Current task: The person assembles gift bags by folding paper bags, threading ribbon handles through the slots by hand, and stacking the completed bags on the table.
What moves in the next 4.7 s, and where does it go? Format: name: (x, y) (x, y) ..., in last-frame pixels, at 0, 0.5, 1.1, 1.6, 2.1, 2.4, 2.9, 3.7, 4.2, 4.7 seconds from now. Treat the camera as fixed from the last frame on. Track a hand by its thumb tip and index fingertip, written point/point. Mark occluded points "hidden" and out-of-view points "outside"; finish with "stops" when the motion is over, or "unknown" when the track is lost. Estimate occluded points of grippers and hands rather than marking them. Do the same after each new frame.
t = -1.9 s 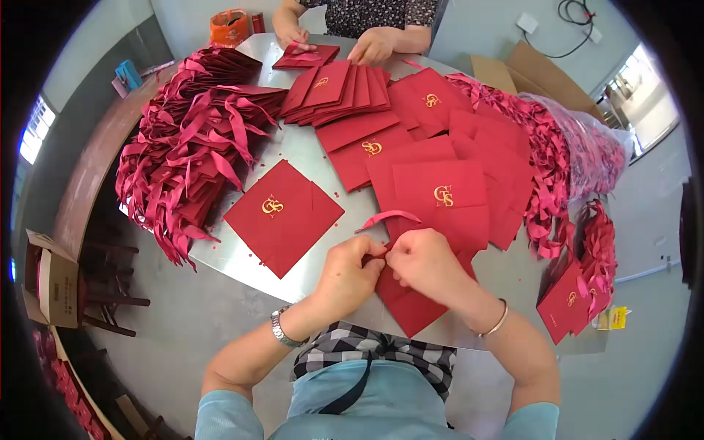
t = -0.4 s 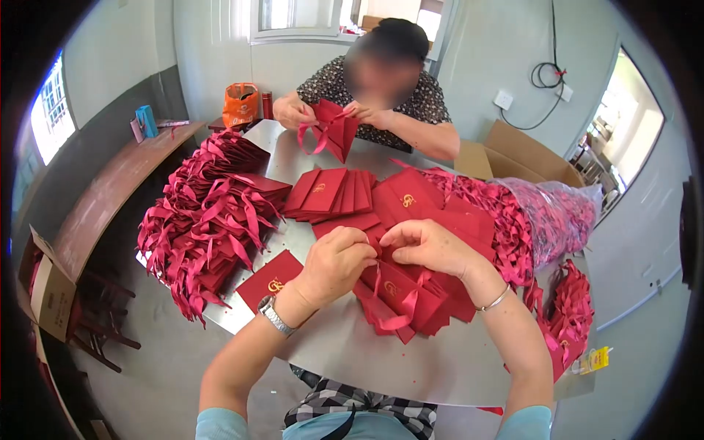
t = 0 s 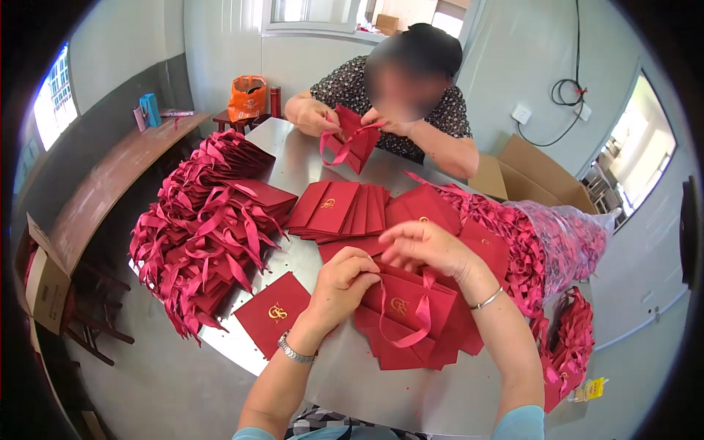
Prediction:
red paper gift bag with gold logo: (405, 311) (392, 312) (393, 312) (391, 314) (401, 335) (400, 341) (405, 341) (394, 329) (402, 339) (397, 346)
pink ribbon handle: (405, 339) (392, 340) (389, 338) (383, 342) (384, 356) (380, 362) (383, 357) (382, 323) (384, 334) (408, 278)
left hand: (375, 278)/(375, 270) (359, 280)/(358, 272) (357, 276)/(357, 267) (352, 279)/(355, 272) (371, 292)/(372, 290) (369, 291)/(371, 289) (374, 299)/(376, 294) (373, 304)/(373, 297) (379, 309)/(379, 302) (379, 308)/(384, 304)
right hand: (395, 244)/(383, 244) (388, 229)/(381, 224) (403, 201)/(397, 196) (381, 205)/(375, 195) (394, 297)/(388, 290) (393, 300)/(394, 299) (398, 301)/(400, 299) (396, 325)/(405, 325) (391, 301)/(399, 305) (432, 234)/(431, 244)

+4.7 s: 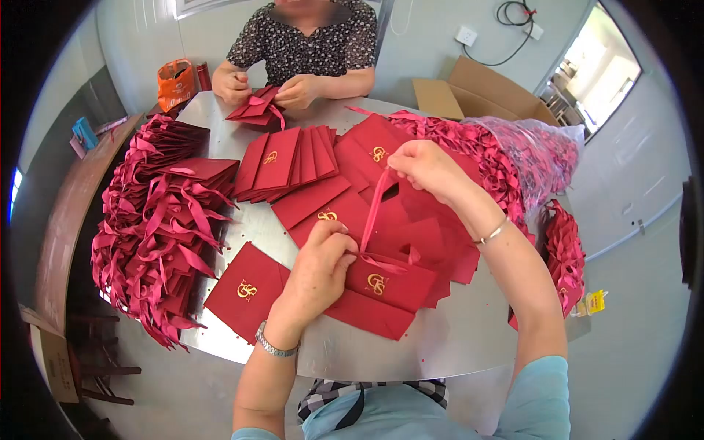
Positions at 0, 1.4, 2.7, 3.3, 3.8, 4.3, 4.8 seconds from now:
red paper gift bag with gold logo: (380, 295) (359, 291) (385, 283) (426, 315) (404, 330) (395, 356) (384, 376)
pink ribbon handle: (374, 214) (347, 241) (373, 247) (415, 274) (349, 307) (404, 302) (397, 328)
left hand: (349, 256)/(352, 250) (330, 245)/(315, 238) (305, 226)/(305, 218) (338, 270)/(335, 263) (361, 334)/(358, 307) (340, 313)/(353, 312) (390, 332)/(391, 312)
right hand: (389, 161)/(391, 172) (382, 221)/(385, 220) (416, 255)/(406, 241) (454, 308)/(453, 287) (370, 384)/(366, 356) (415, 344)/(420, 329) (396, 365)/(399, 345)

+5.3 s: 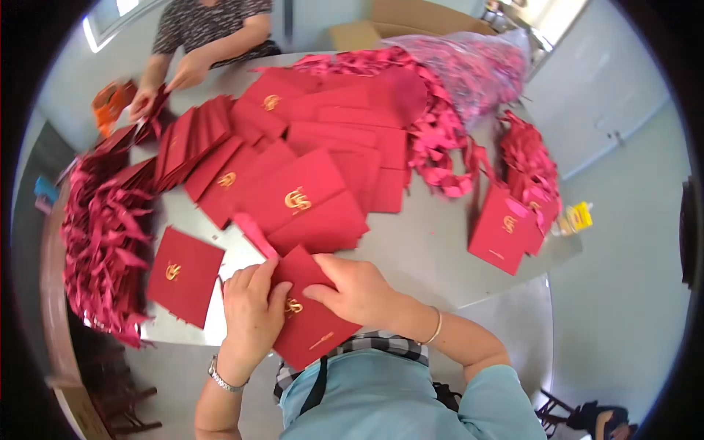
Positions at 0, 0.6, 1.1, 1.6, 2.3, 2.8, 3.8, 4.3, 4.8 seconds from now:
red paper gift bag with gold logo: (306, 310) (308, 313) (299, 264) (298, 270) (294, 274) (304, 260) (297, 270) stops
pink ribbon handle: (253, 234) (248, 245) (251, 193) (255, 192) (250, 194) (242, 201) (251, 199) stops
pink ribbon handle: hidden (439, 170) (395, 141) (373, 212) (355, 221) (326, 218) (347, 214) (360, 221) (364, 221)
left hand: (281, 290)/(275, 264) (293, 285)/(283, 269) (288, 225)/(287, 208) (284, 236)/(291, 214) (287, 232)/(285, 227) (282, 237)/(275, 218) (283, 239)/(287, 230) (280, 236)/(282, 225) (280, 236)/(281, 222)
right hand: (314, 288)/(313, 262) (437, 185)/(444, 186) (402, 159)/(402, 149) (304, 219)/(304, 215) (270, 232)/(272, 223) (314, 194)/(315, 189) (297, 230)/(299, 229) (292, 225)/(302, 225) (289, 223)/(290, 205)

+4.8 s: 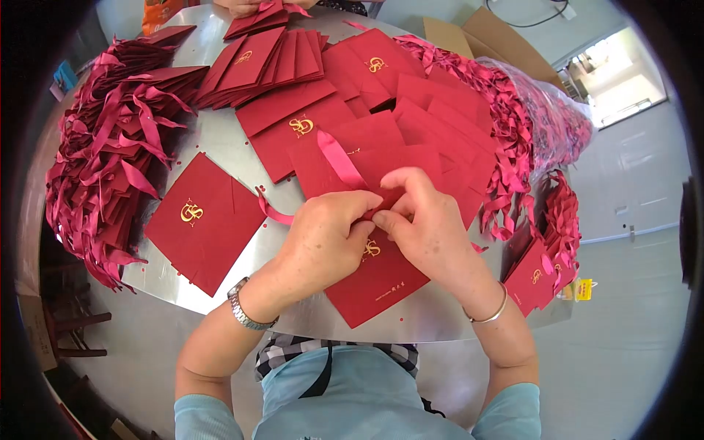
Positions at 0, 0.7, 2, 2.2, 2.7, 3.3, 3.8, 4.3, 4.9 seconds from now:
red paper gift bag with gold logo: (372, 267) (368, 282) (372, 296) (366, 272) (366, 271) (358, 281) stops
pink ribbon handle: (341, 163) (343, 172) (352, 204) (367, 181) (367, 179) (365, 185) (356, 188) (351, 194) (350, 198)
pink ribbon handle: (473, 244) (470, 246) (418, 277) (437, 271) (458, 278) (385, 239) (380, 240) (375, 246) (372, 249)
left hand: (368, 222)/(375, 208) (368, 235)/(380, 230) (321, 278)/(326, 256) (318, 246)/(324, 223) (320, 245)/(319, 227) (319, 251)/(320, 239) (315, 255)/(316, 247) (310, 269)/(308, 255) (306, 264)/(310, 256)
right hand: (384, 212)/(393, 192) (375, 252)/(398, 229) (436, 305)/(432, 260) (472, 349)/(471, 304) (501, 356)/(510, 343) (344, 257)/(348, 253) (338, 261)/(351, 270) (337, 270)/(347, 273) (332, 268)/(343, 275)

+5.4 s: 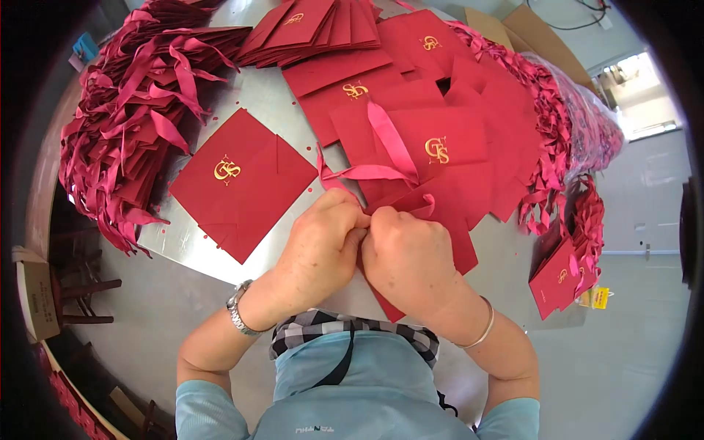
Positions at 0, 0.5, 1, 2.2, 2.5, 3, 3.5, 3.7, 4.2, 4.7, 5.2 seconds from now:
red paper gift bag with gold logo: (409, 255) (413, 251) (418, 252) (408, 247) (403, 244) (396, 242) (438, 263) (543, 275) (558, 281) (577, 288) (579, 260)
pink ribbon handle: (393, 156) (396, 157) (401, 161) (401, 161) (390, 155) (409, 159) (500, 219) (592, 228) (588, 256) (593, 246) hidden
pink ribbon handle: (424, 207) (439, 213) (447, 222) (405, 211) (400, 210) (404, 219) (448, 264) (563, 263) (579, 270) (595, 283) (597, 251)
red paper gift bag with gold logo: (438, 159) (438, 159) (438, 159) (438, 159) (438, 159) (438, 159) (441, 200) (450, 329) stops
red paper gift bag with gold logo: (556, 280) (556, 280) (556, 280) (556, 280) (556, 280) (556, 280) (556, 280) (556, 280) (556, 280) (567, 278) (575, 259)
left hand: (358, 231)/(364, 224) (368, 227)/(383, 218) (376, 238)/(380, 235) (378, 174)/(388, 162) (386, 182)/(388, 176) (338, 203)/(338, 189) (396, 299)/(377, 241) (533, 314)/(553, 241) (491, 297)/(511, 275) (495, 302)/(515, 288) (494, 303)/(514, 291)
right hand: (376, 235)/(384, 235) (380, 239)/(398, 225) (385, 256)/(405, 235) (410, 301)/(436, 246) (410, 302)/(437, 248) (410, 303)/(437, 252) (505, 307)/(563, 264) (568, 313)/(572, 299) (562, 302)/(570, 298) (572, 300)/(590, 303) (560, 267)/(586, 269)

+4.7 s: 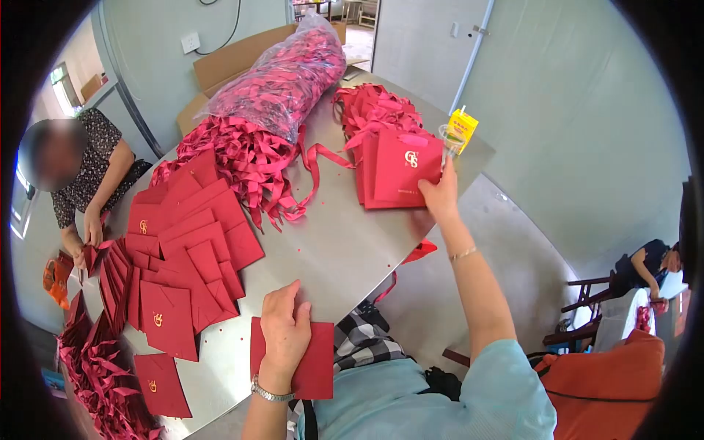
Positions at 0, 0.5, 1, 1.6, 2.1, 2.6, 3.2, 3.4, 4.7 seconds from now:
red paper gift bag with gold logo: (407, 168) (379, 154) (355, 170) (369, 134) (360, 145) stops
pink ribbon handle: (414, 141) (379, 126) (352, 142) (371, 110) (362, 116) stops
red paper gift bag with gold logo: (293, 359) (293, 359) (293, 359) (293, 359) (293, 359) (291, 365) (258, 339) (256, 341) (176, 323)
red paper gift bag with gold logo: (387, 179) (374, 160) (348, 176) (364, 139) hidden hidden hidden hidden hidden
left hand: (304, 305)/(298, 284) (305, 306)/(300, 286) (305, 307)/(299, 287) (304, 305)/(300, 286) (306, 306)/(303, 288) (279, 302)/(269, 283) (230, 346)/(214, 331) (230, 345)/(214, 336) (197, 354)/(189, 345)
right hand: (418, 180)/(439, 153) (372, 183)/(394, 147) (360, 199)/(385, 154) (371, 160)/(397, 127) (384, 158)/(415, 133) (302, 341)/(295, 320) (283, 330)/(288, 324) (275, 328)/(277, 319) (182, 291)/(170, 282)

